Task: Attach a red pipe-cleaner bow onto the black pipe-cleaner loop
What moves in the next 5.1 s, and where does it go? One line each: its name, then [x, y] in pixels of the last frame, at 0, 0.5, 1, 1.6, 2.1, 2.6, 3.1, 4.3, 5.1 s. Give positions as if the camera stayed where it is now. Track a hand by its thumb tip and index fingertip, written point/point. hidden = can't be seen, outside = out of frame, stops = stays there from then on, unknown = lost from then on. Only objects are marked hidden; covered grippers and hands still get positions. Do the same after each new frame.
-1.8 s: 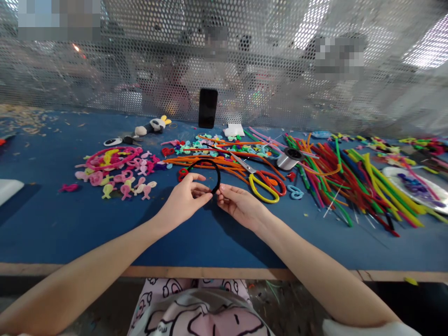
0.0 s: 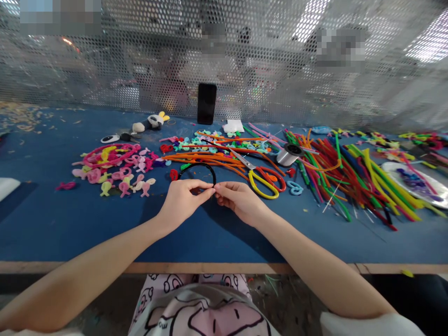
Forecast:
black pipe-cleaner loop: [198, 179] [190, 178] [189, 174] [186, 176] [186, 178] [184, 173] [188, 176] [192, 180] [194, 183]
left hand: [214, 190]/[213, 189] [204, 183]/[203, 187] [202, 178]/[200, 182] [199, 180]/[198, 185] [200, 182]/[199, 186] [199, 176]/[198, 180] [200, 179]/[201, 180] [205, 179]/[205, 180] [210, 182]/[209, 185]
right hand: [214, 186]/[214, 191] [222, 184]/[216, 181] [214, 179]/[211, 177] [319, 128]/[308, 131] [331, 79]/[309, 103] [206, 180]/[205, 192] [212, 176]/[210, 174] [214, 179]/[210, 177] [215, 174]/[212, 170]

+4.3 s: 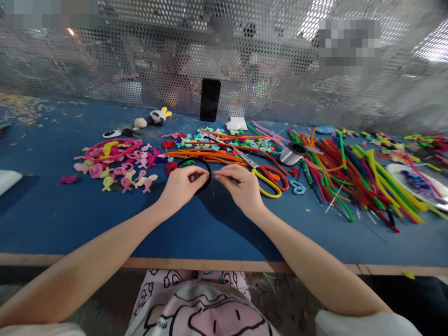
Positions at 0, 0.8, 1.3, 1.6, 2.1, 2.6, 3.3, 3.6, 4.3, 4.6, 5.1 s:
left hand: [207, 176]/[208, 177] [213, 179]/[212, 183] [213, 177]/[210, 180] [214, 177]/[209, 180] [212, 177]/[210, 180] [213, 180]/[211, 183] [213, 181]/[210, 183] [213, 183]/[210, 185] [205, 185]/[205, 185] stops
right hand: [217, 176]/[213, 174] [218, 171]/[215, 168] [215, 179]/[213, 180] [212, 183]/[209, 185] [218, 175]/[216, 167] [218, 176]/[217, 167] [217, 176]/[217, 168] [217, 177]/[217, 168] [216, 179]/[216, 169] [215, 182]/[214, 169] [212, 185]/[211, 174]

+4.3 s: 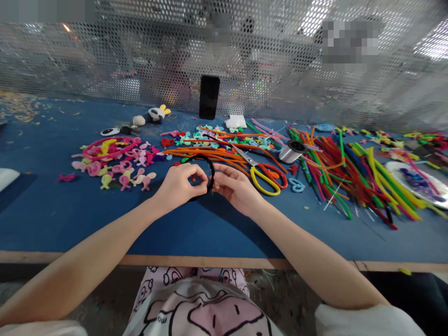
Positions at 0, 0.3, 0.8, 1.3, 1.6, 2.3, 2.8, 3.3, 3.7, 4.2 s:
left hand: [203, 182]/[204, 183] [204, 180]/[204, 183] [204, 179]/[206, 184] [205, 179]/[207, 182] [203, 177]/[205, 179] [205, 179]/[208, 179] [206, 178]/[209, 177] [208, 173]/[207, 174] [211, 174]/[208, 174] [212, 176]/[208, 178]
right hand: [215, 176]/[215, 167] [214, 180]/[213, 167] [211, 183]/[210, 172] [212, 183]/[212, 172] [213, 178]/[212, 176] [212, 180]/[208, 179] [211, 180]/[208, 178] [216, 173]/[215, 175] [215, 174]/[213, 175] [214, 178]/[211, 179]

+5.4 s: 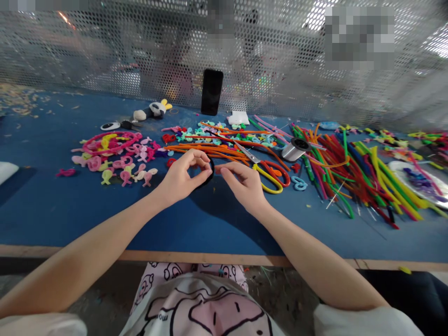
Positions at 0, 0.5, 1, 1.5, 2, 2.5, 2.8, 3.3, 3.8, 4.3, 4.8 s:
black pipe-cleaner loop: [197, 172] [197, 171] [199, 173] [198, 173] [202, 171] [201, 176] [199, 177] [197, 182] [197, 175] stops
left hand: [211, 173]/[207, 163] [206, 177]/[207, 177] [212, 174]/[205, 160] [204, 170]/[197, 158] [206, 165]/[204, 164] [210, 163]/[213, 166] [211, 166]/[216, 166] [215, 172]/[220, 171] [212, 181]/[211, 180] [212, 172]/[211, 175] [213, 172]/[213, 170]
right hand: [223, 170]/[215, 170] [214, 177]/[209, 173] [216, 176]/[219, 180] [225, 178]/[230, 180] [226, 170]/[229, 173] [216, 172]/[218, 173] [213, 176]/[214, 170] [206, 187]/[206, 187] [212, 175]/[212, 177] [214, 173]/[215, 167] [214, 173]/[215, 172]

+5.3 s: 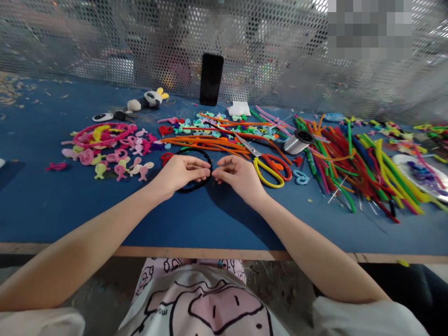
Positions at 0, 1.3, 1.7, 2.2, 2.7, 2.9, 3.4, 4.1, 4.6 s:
left hand: [213, 173]/[210, 168] [214, 175]/[211, 172] [215, 173]/[212, 172] [216, 172]/[211, 172] [212, 180]/[209, 169] [211, 183]/[208, 168] [211, 182]/[205, 169] [213, 178]/[210, 173] [207, 171]/[205, 175]
right hand: [211, 172]/[218, 166] [209, 175]/[212, 171] [212, 172]/[213, 173] [210, 176]/[211, 179] [211, 177]/[209, 180] [211, 179]/[210, 182] [215, 182]/[213, 183] [216, 176]/[213, 179] [216, 170]/[213, 171]

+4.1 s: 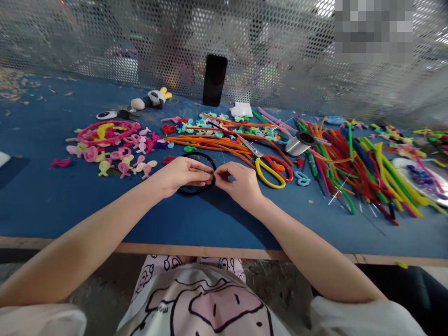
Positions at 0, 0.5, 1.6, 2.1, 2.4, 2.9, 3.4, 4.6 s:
left hand: [216, 177]/[213, 172] [209, 170]/[208, 174] [212, 159]/[212, 163] [212, 166]/[212, 167] [213, 167]/[212, 162] [213, 174]/[210, 160] [212, 173]/[212, 156] [215, 170]/[213, 171]
right hand: [218, 175]/[216, 178] [218, 170]/[216, 171] [226, 157]/[226, 162] [219, 163]/[219, 167] [220, 163]/[219, 164] [213, 171]/[212, 173] [213, 169]/[215, 176] [214, 172]/[212, 177]

